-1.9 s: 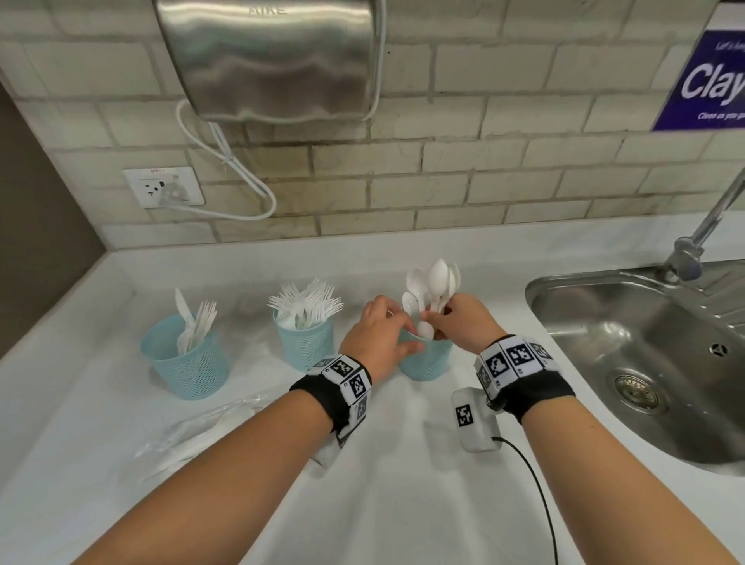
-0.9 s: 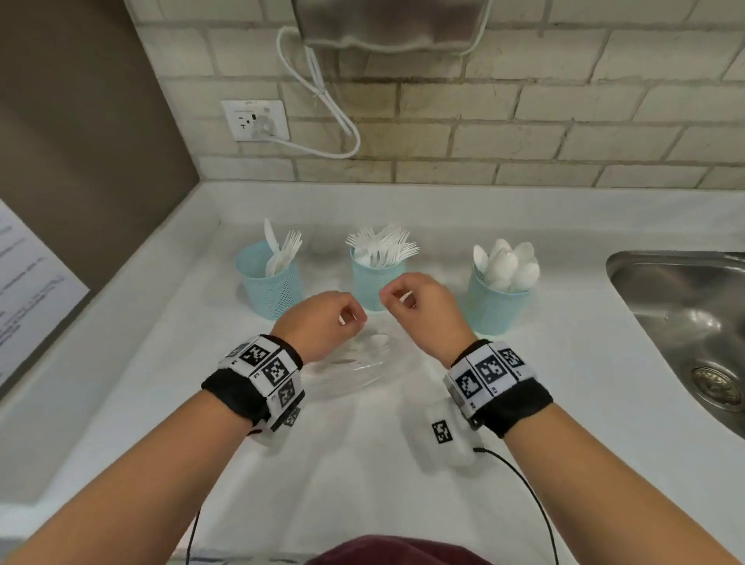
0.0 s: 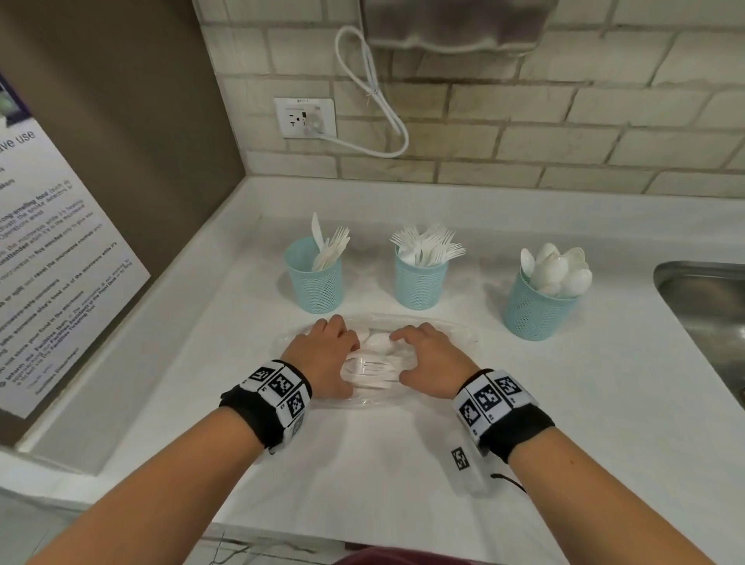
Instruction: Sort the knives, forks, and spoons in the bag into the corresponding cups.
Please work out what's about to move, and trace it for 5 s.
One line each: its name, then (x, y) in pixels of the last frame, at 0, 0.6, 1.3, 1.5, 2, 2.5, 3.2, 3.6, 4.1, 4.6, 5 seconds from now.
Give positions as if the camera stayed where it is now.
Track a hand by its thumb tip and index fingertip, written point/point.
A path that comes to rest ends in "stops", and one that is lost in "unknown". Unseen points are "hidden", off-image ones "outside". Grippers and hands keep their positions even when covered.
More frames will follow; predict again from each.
bundle of white plastic cutlery: (375, 363) (376, 352) (343, 294) (314, 289) (315, 314) (314, 275) (320, 253) (322, 249) (273, 234) (269, 236) (297, 242)
few white plastic knives: hidden hidden hidden hidden hidden hidden hidden (340, 266) (339, 195) (317, 243) hidden
left hand: (354, 385)/(356, 344) (360, 374)/(357, 341) (363, 316)/(353, 281) (349, 313)/(336, 273) (345, 333)/(337, 331) (345, 296)/(340, 276) (335, 256)/(342, 267) (330, 246)/(350, 261) (291, 242)/(296, 248) (285, 240)/(299, 252) (314, 246)/(321, 259)
right hand: (401, 373)/(390, 337) (390, 365)/(390, 334) (339, 268)/(349, 239) (321, 266)/(315, 230) (333, 260)/(319, 252) (318, 252)/(332, 252) (340, 232)/(344, 220) (339, 237)/(337, 235) (344, 150)/(335, 152) (310, 194)/(312, 186) (300, 197)/(294, 192)

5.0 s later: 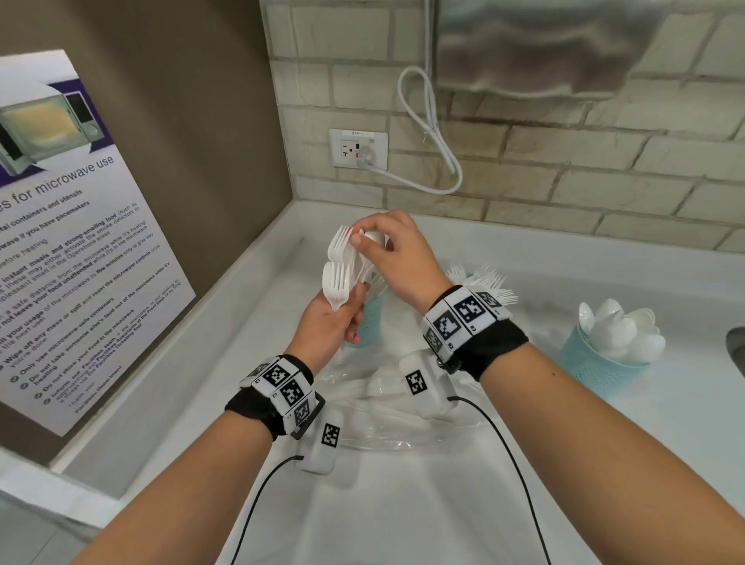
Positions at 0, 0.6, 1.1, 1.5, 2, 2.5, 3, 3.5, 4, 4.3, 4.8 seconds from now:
bundle of white plastic cutlery: (345, 277) (340, 274) (315, 264) (321, 271) (355, 276) (386, 280) (422, 288) (425, 299) (439, 252) (475, 240) (474, 249)
pair of white plastic knives: hidden (369, 265) (388, 225) (362, 280) hidden hidden hidden hidden hidden hidden hidden
pair of white plastic spoons: hidden hidden hidden hidden (383, 263) (423, 277) (508, 255) (479, 277) (648, 211) (676, 238) (724, 256)
left hand: (361, 283)/(366, 295) (351, 260)/(373, 290) (326, 263)/(333, 275) (328, 266)/(348, 287) (361, 265)/(391, 286) (398, 272)/(420, 287) (422, 297)/(442, 287) (424, 304)/(439, 278) (457, 259)/(449, 265) (496, 266)/(492, 253) (491, 259)/(487, 253)
right hand: (354, 233)/(348, 227) (359, 252)/(375, 233) (399, 197)/(394, 199) (359, 235)/(363, 227) (377, 248)/(390, 234) (413, 261)/(412, 265) (467, 246)/(468, 240) (439, 281)/(453, 276) (618, 184)/(619, 180) (634, 217)/(630, 216) (683, 232)/(677, 230)

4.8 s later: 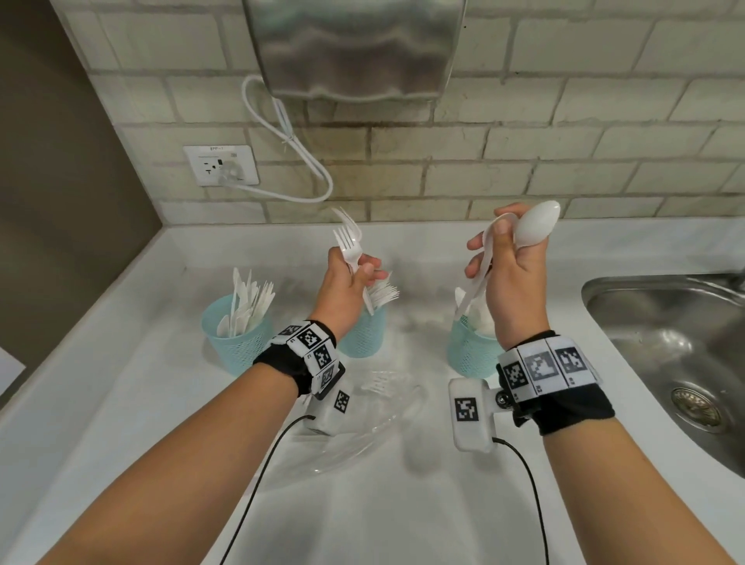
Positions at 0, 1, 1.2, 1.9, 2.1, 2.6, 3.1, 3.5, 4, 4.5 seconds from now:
bundle of white plastic cutlery: (353, 254) (375, 292) (364, 293) (364, 293) (364, 293) (364, 293) hidden hidden hidden hidden
pair of white plastic spoons: (510, 241) (495, 293) (486, 323) (486, 323) (486, 323) (486, 323) hidden hidden hidden hidden
small bundle of white plastic cutlery: (367, 396) (367, 396) (367, 396) (367, 396) (296, 435) (305, 444) (300, 392) (284, 386) (272, 363) (233, 338)
pair of white plastic knives: hidden hidden hidden hidden hidden hidden hidden hidden (310, 324) (285, 314)
left hand: (365, 263)/(360, 257) (361, 295)/(379, 287) (361, 299)/(372, 273) (269, 463)/(272, 391) (277, 460)/(270, 401) (294, 452)/(287, 422) (306, 406)/(304, 407) (319, 396)/(322, 378) (307, 360)/(312, 362) (268, 329)/(280, 329)
right hand: (503, 217)/(498, 215) (479, 288)/(473, 287) (487, 280)/(493, 266) (343, 437)/(342, 409) (340, 446)/(333, 429) (331, 440)/(334, 402) (326, 378)/(319, 352) (304, 353)/(289, 342) (295, 331)/(306, 299) (280, 313)/(274, 307)

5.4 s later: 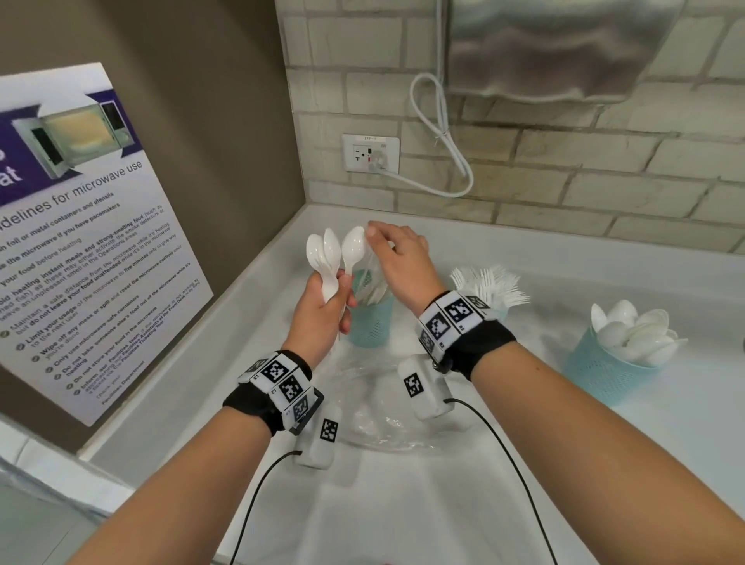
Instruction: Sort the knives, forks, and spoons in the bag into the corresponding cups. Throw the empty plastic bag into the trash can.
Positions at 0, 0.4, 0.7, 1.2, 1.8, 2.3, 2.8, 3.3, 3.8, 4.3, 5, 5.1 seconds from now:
clear plastic bag: (382, 408) (382, 408) (382, 408) (382, 408) (382, 408) (382, 408) (382, 408) (382, 408) (382, 408) (437, 432) (443, 442) (439, 448)
small bundle of white plastic cutlery: (333, 268) (374, 273) (406, 266) (432, 274) (461, 274) (611, 302) (683, 317) (658, 328) (642, 343) stops
white plastic fork: hidden hidden hidden (520, 241) (492, 288) (504, 290) hidden hidden hidden hidden hidden hidden
left hand: (345, 272)/(348, 277) (392, 278)/(389, 281) (420, 288)/(411, 270) (443, 286)/(435, 275) (456, 291)/(450, 270) (595, 341)/(582, 319) (629, 364)/(609, 348) (631, 367)/(609, 352) (580, 364)/(589, 347) (331, 384)/(324, 358) (339, 370)/(349, 378) (344, 386)/(350, 380)
right hand: (368, 228)/(365, 226) (391, 251)/(378, 246) (404, 270)/(434, 251) (551, 211)/(545, 199) (505, 272)/(495, 258) (590, 273)/(610, 297) (672, 296)/(684, 302) (632, 313)/(663, 285) (633, 323)/(616, 304) (503, 390)/(512, 383) (517, 388)/(498, 399) (521, 403)/(510, 395)

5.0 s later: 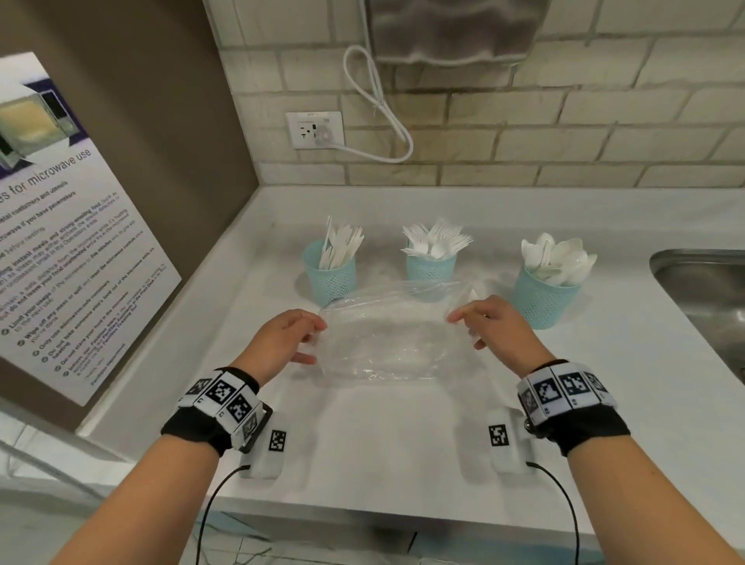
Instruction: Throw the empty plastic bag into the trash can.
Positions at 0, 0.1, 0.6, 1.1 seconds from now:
left hand: (312, 325)/(322, 330) (318, 338)/(323, 331) (275, 330)/(287, 299) (307, 337)/(295, 296)
right hand: (465, 314)/(451, 325) (470, 327)/(459, 320) (496, 330)/(479, 306) (474, 317)/(475, 295)

